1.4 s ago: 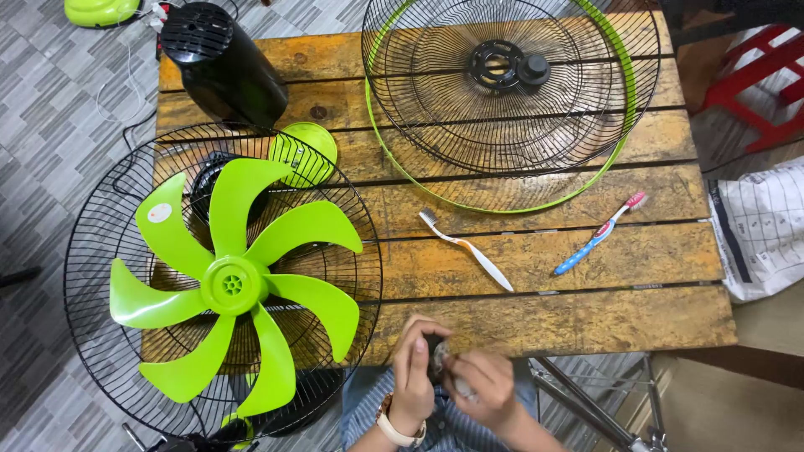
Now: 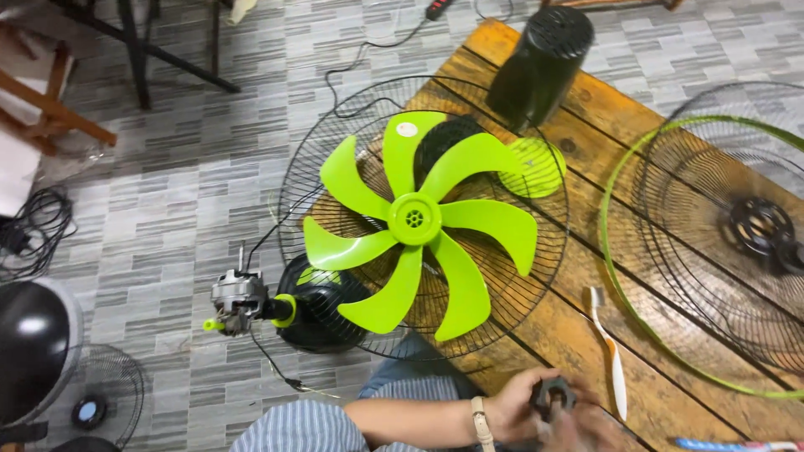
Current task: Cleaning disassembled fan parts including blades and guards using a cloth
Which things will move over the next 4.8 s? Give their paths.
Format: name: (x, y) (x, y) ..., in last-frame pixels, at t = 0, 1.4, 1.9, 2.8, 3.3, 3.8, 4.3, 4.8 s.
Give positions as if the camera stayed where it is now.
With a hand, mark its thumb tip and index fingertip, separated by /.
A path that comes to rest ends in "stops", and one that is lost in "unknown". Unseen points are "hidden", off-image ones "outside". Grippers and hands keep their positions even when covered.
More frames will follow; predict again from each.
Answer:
small grey cloth: (544, 424) hidden hidden outside (537, 429) (545, 441) (541, 441) (529, 435)
black ring lock nut: (551, 397) hidden hidden (551, 442) (529, 420) (531, 438) outside (502, 417)
left hand: (558, 373)/(587, 388) (552, 426)/(575, 407) (543, 399)/(580, 391) (554, 439)/(543, 446) (531, 397)/(531, 419) (547, 436)/(517, 438) (546, 430)/(515, 440) (512, 380)/(514, 416)
right hand: (561, 412)/(590, 414) (574, 428)/(562, 377) (532, 419)/(534, 409) outside/(616, 450) (526, 432)/(533, 401) (536, 427)/(529, 422) (534, 436)/(536, 416) (529, 442)/(531, 405)

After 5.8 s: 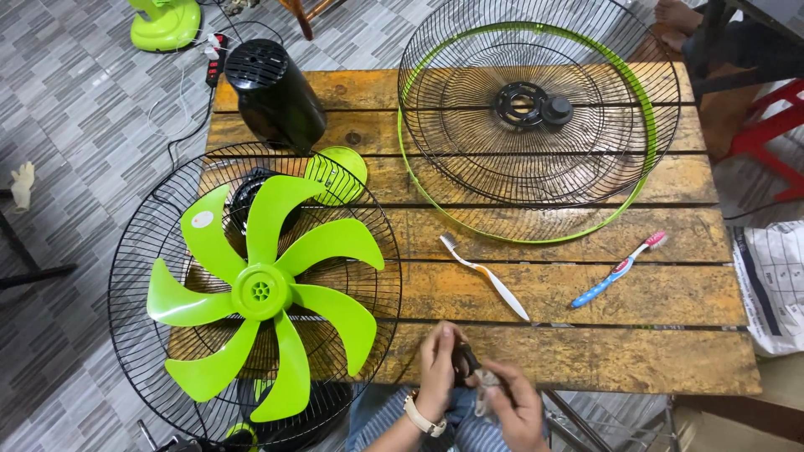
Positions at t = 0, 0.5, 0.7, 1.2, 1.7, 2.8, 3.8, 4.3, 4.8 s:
small grey cloth: (485, 388) (481, 383) (488, 385) (498, 385) (491, 395) (484, 384) (483, 351) (487, 359) (481, 348)
black ring lock nut: (464, 360) (466, 359) (468, 361) (470, 372) (469, 378) (458, 370) (453, 336) (457, 358) (448, 328)
left hand: (451, 330)/(465, 343) (451, 338)/(459, 344) (452, 345)/(460, 350) (474, 373)/(473, 363) (460, 375)/(469, 374) (459, 364)/(464, 360) (458, 329)/(459, 321) (466, 354)/(464, 350) (449, 329)/(448, 317)
right hand: (489, 389)/(488, 360) (477, 378)/(478, 358) (486, 376)/(481, 363) (496, 378)/(485, 373) (494, 382)/(475, 372) (474, 390)/(466, 364) (477, 358)/(468, 340) (479, 371)/(470, 356) (490, 342)/(476, 344)

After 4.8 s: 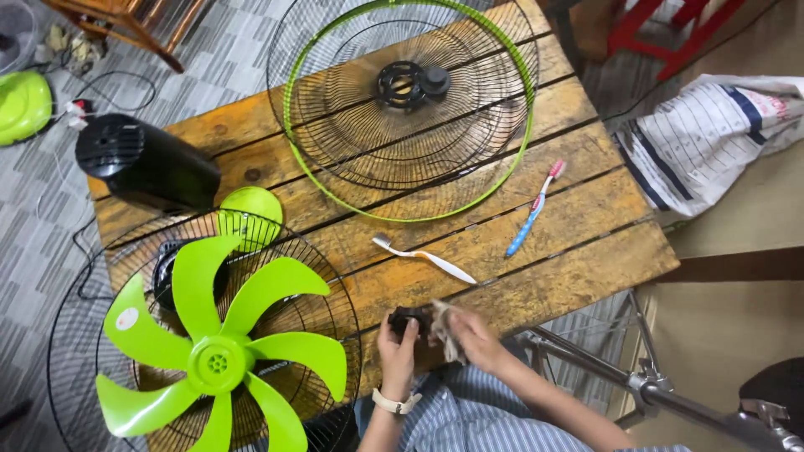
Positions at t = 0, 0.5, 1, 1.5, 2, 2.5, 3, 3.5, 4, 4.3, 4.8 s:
small grey cloth: (445, 329) (427, 332) (421, 325) (430, 320) (433, 316) (445, 314) (443, 319) (430, 310) (458, 345) (477, 316) (461, 302)
black ring lock nut: (411, 323) (402, 325) (399, 329) (405, 328) (411, 335) (415, 324) (415, 310) (419, 309) (416, 326) (315, 361) (182, 277)
left hand: (412, 323)/(408, 312) (406, 326)/(412, 323) (408, 329)/(411, 319) (414, 329)/(415, 321) (417, 324)/(418, 316) (419, 322)/(428, 302) (414, 320)/(417, 294) (404, 322)/(413, 288) (414, 347)/(409, 301) (344, 375)/(291, 343) (198, 285)/(171, 259)
right hand: (450, 321)/(441, 327) (424, 341)/(427, 341) (421, 332)/(423, 334) (427, 335)/(425, 325) (431, 318)/(426, 328) (453, 313)/(443, 300) (446, 328)/(451, 322) (438, 333)/(426, 313) (460, 335)/(455, 337) (485, 312)/(478, 311) (471, 310)/(462, 302)

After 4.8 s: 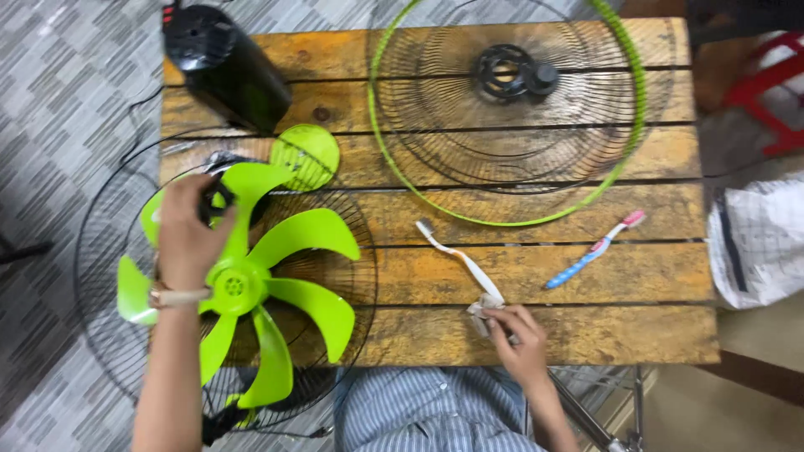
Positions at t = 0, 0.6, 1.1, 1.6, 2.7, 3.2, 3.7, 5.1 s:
small grey cloth: (484, 313) (485, 309) (488, 307) (486, 305) (490, 317) (464, 321) (441, 319) (472, 319)
black round blade knob: (541, 78) (541, 78) (541, 78) hidden (400, 361) (443, 321) (429, 327) (440, 320)
left hand: (230, 213)/(210, 180) (265, 163)/(254, 128) (506, 97)/(526, 46) (535, 82)/(543, 69) (386, 334)/(413, 336) (435, 308)/(460, 298) (423, 310)/(445, 302) (430, 315)/(445, 297)
right hand: (491, 324)/(485, 313) (491, 321)/(486, 310) (495, 317)/(491, 306) (494, 316)/(488, 306) (498, 317)/(490, 311) (471, 328)/(466, 320) (448, 326)/(444, 312) (468, 319)/(481, 325)

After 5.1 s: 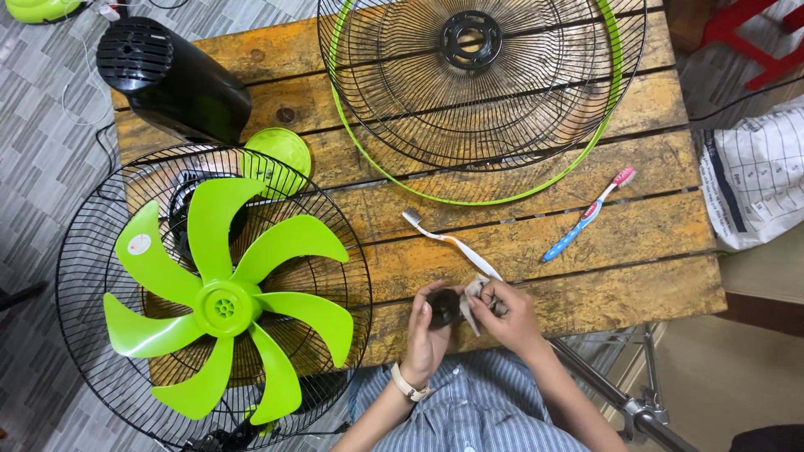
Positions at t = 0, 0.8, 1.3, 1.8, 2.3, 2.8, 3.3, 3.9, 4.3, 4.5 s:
small grey cloth: (474, 303) (474, 307) (477, 305) (481, 307) (472, 308) (434, 311) (443, 330) (427, 331) (441, 342) (449, 351)
black round blade knob: (441, 308) (441, 320) (446, 325) (444, 329) (423, 317) (426, 327) (433, 329) (435, 319) (444, 325) (444, 323)
left hand: (430, 305)/(444, 283) (421, 338)/(431, 309) (425, 336)/(439, 314) (417, 336)/(429, 318) (393, 308)/(431, 289) (410, 311)/(441, 305) (423, 311)/(445, 316) (415, 312)/(443, 309) (432, 318)/(456, 318) (429, 315)/(455, 312)
right hand: (470, 303)/(483, 307) (473, 301)/(485, 309) (475, 302)/(486, 309) (482, 300)/(492, 309) (469, 322)/(475, 302) (443, 324)/(437, 313) (454, 329)/(444, 325) (439, 344)/(435, 335) (454, 349)/(445, 341) (463, 347)/(454, 346)

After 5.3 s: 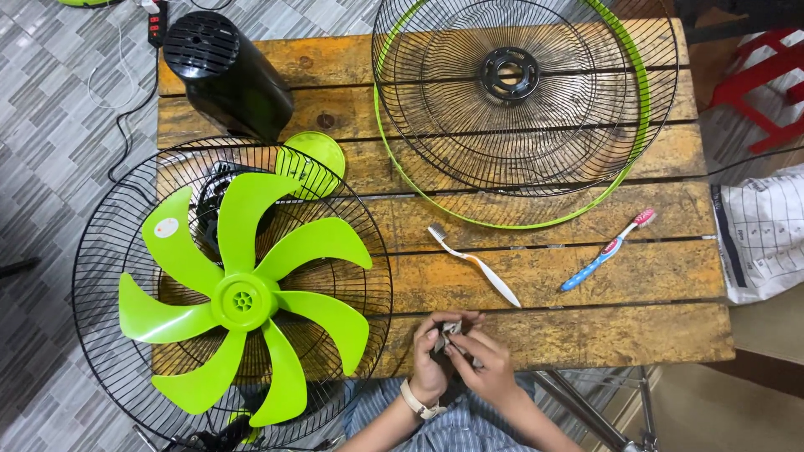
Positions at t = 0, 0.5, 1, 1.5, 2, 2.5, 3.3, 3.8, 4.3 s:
black round blade knob: (441, 339) (435, 350) (438, 350) (449, 337) (445, 326) (445, 329) (441, 328) (453, 317) (456, 321)
left hand: (437, 334)/(459, 320) (434, 339)/(459, 322) (438, 340)/(464, 328) (453, 329)/(470, 311) (438, 317)/(454, 300) (439, 324)/(456, 313) (423, 312)/(444, 299) (437, 315)/(460, 300) (437, 317)/(463, 308)
right hand: (451, 349)/(449, 338) (450, 354)/(444, 342) (453, 352)/(452, 340) (471, 337)/(467, 324) (468, 340)/(465, 331) (462, 346)/(457, 341) (467, 345)/(462, 343) (457, 343)/(453, 339) (455, 348)/(454, 343)

